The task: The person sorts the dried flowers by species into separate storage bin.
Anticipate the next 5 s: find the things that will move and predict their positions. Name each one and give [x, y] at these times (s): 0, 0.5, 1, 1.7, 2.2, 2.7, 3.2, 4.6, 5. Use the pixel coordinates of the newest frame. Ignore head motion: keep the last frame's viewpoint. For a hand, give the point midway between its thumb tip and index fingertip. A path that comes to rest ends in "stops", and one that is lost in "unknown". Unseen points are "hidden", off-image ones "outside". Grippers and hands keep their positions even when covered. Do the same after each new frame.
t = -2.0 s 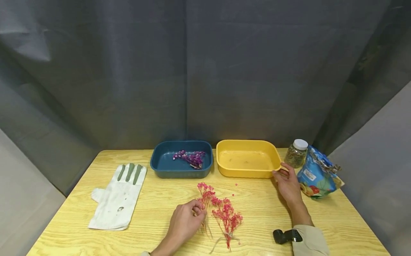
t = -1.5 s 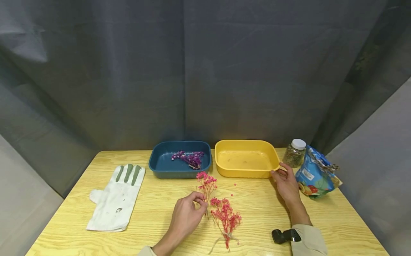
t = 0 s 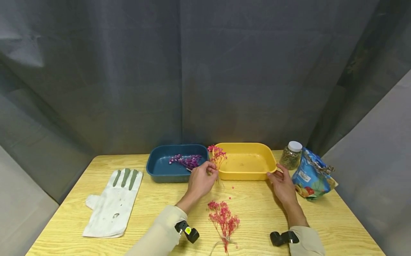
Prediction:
pink dried flower sprig: [218, 156] [223, 150] [224, 144] [224, 158] stops
left hand: [223, 169] [227, 161] [230, 156] [230, 162] [227, 177] [226, 187] [224, 194] [234, 229] [235, 233]

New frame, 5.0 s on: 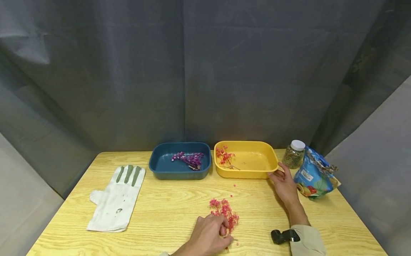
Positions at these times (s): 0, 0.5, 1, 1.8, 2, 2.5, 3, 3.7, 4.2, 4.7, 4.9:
small pink dried flower sprig: hidden hidden hidden [228, 201] [229, 198] [230, 188] [228, 172] [227, 160] [227, 155] [227, 157] [228, 160]
left hand: [236, 230] [231, 225] [230, 217] [230, 210] [231, 203] [232, 192] [229, 179] [230, 164] [231, 158] [234, 158] [235, 160]

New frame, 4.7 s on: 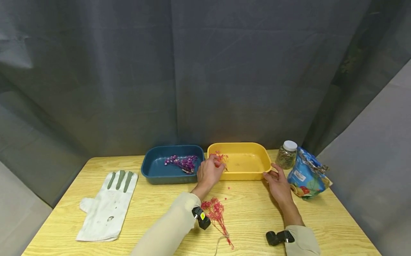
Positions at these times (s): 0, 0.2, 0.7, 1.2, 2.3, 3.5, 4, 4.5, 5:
left hand: [228, 160] [228, 163] [226, 170] [226, 182] [223, 200] [225, 213] [226, 210] [227, 212] [229, 215]

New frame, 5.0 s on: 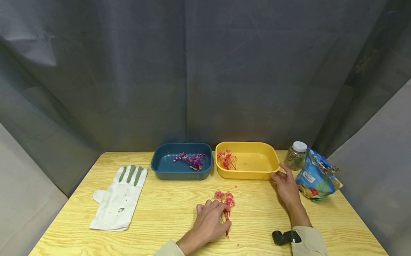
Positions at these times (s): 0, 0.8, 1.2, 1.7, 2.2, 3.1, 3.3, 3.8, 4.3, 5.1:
twine-tied bunch of pink dried flowers: [227, 208] [224, 205] [223, 203] [225, 196] [223, 192] [224, 169] [225, 166] [225, 159] [226, 151] [226, 147]
left hand: [235, 213] [226, 211] [224, 207] [226, 199] [227, 198] [229, 179] [230, 175] [230, 166] [231, 158] [233, 153]

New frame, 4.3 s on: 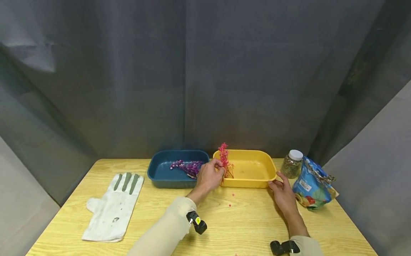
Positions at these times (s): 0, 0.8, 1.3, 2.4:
twine-tied bunch of pink dried flowers: [224, 159] [224, 154] [235, 161] [235, 161]
left hand: [229, 166] [231, 160] [226, 162] [219, 184]

